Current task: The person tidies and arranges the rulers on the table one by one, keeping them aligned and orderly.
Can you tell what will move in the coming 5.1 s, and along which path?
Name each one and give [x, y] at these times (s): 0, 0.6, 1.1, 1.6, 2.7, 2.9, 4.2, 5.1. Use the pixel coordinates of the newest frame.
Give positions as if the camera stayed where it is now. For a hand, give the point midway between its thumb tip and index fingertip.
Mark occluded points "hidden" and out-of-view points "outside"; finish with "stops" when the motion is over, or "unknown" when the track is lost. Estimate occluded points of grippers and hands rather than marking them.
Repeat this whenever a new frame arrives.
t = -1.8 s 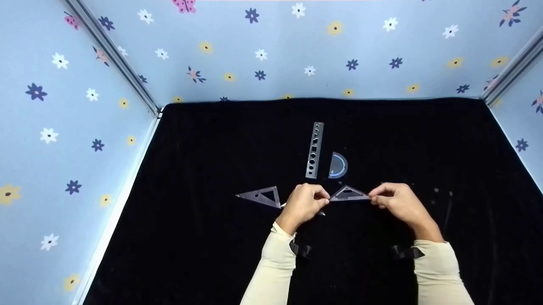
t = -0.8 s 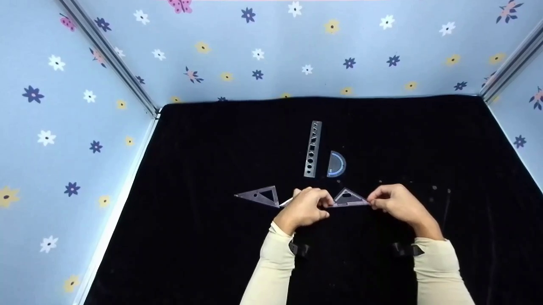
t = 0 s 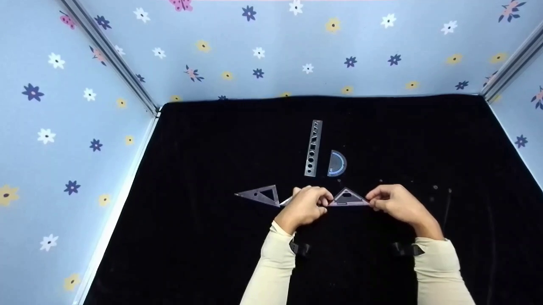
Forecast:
left hand: [322, 201] [324, 204] [324, 202] [324, 202] [324, 201] [324, 201] [325, 192] [327, 187]
right hand: [362, 199] [364, 202] [364, 202] [363, 202] [363, 200] [363, 199] [360, 192] [357, 189]

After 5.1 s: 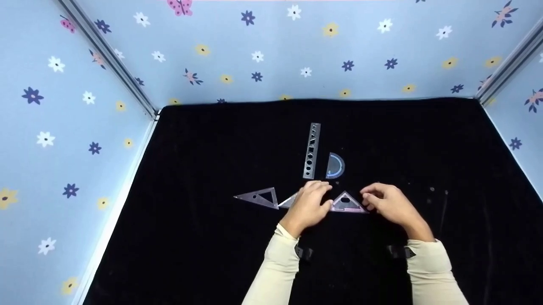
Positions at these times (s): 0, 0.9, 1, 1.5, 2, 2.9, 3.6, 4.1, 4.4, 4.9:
left hand: [325, 189] [326, 191] [326, 192] [326, 193] [327, 193] [327, 194] [331, 193] [323, 182] [321, 181] [319, 179]
right hand: [355, 191] [348, 177] [347, 175] [337, 160] [331, 148] [328, 150] [330, 150] stops

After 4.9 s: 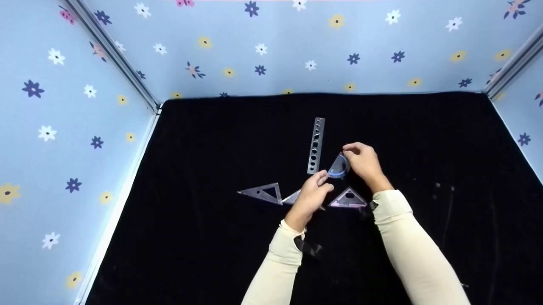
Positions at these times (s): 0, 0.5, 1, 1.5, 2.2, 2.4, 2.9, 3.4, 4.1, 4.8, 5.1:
clear blue-arc protractor: [339, 166] [338, 166] [338, 165] [341, 165] [346, 169] [347, 170] [352, 171] [359, 174] [367, 179] [375, 183] [376, 183]
left hand: [323, 174] [319, 170] [319, 167] [318, 166] [323, 167] [325, 169] [329, 170] [335, 174] [341, 177] [352, 184] [353, 184]
right hand: [338, 146] [340, 146] [341, 146] [344, 148] [352, 153] [354, 154] [361, 156] [370, 161] [378, 167] [386, 170] [389, 172]

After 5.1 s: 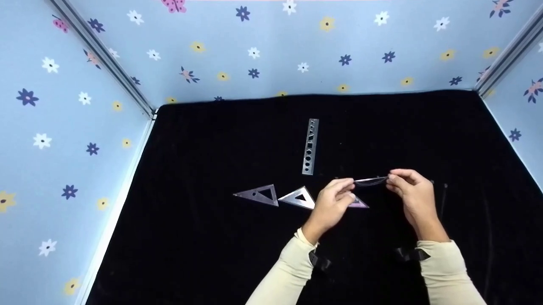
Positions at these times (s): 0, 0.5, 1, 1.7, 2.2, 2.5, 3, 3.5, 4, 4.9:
clear blue-arc protractor: [370, 181] [376, 184] [380, 188] [385, 193] [386, 194] [387, 196] [387, 197] stops
left hand: [347, 183] [353, 189] [358, 193] [362, 197] [360, 194] [362, 197] [363, 199] [364, 201] stops
right hand: [382, 171] [387, 174] [391, 180] [398, 186] [399, 188] [399, 191] stops

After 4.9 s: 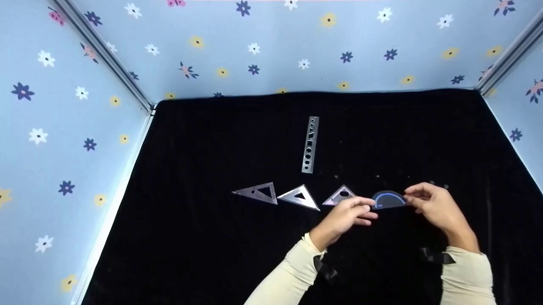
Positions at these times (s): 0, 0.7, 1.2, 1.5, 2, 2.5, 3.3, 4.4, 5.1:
left hand: [366, 202] [367, 203] [355, 196] [341, 189] [327, 183] [318, 179] [318, 181] [315, 177] [307, 174]
right hand: [399, 192] [400, 188] [400, 186] [401, 186] [400, 186] [400, 186] [400, 186] [390, 180] [367, 167]

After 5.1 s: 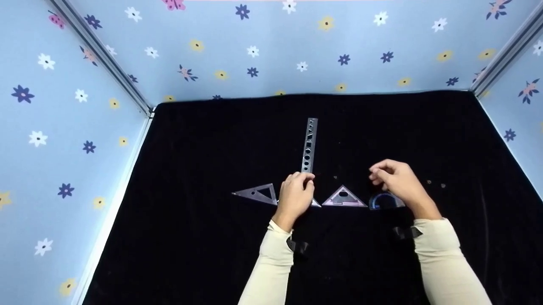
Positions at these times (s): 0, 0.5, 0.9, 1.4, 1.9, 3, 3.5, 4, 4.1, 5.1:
right hand: [366, 167] [348, 153] [337, 145] [328, 136] [326, 129] [318, 129] [317, 126] [318, 125] stops

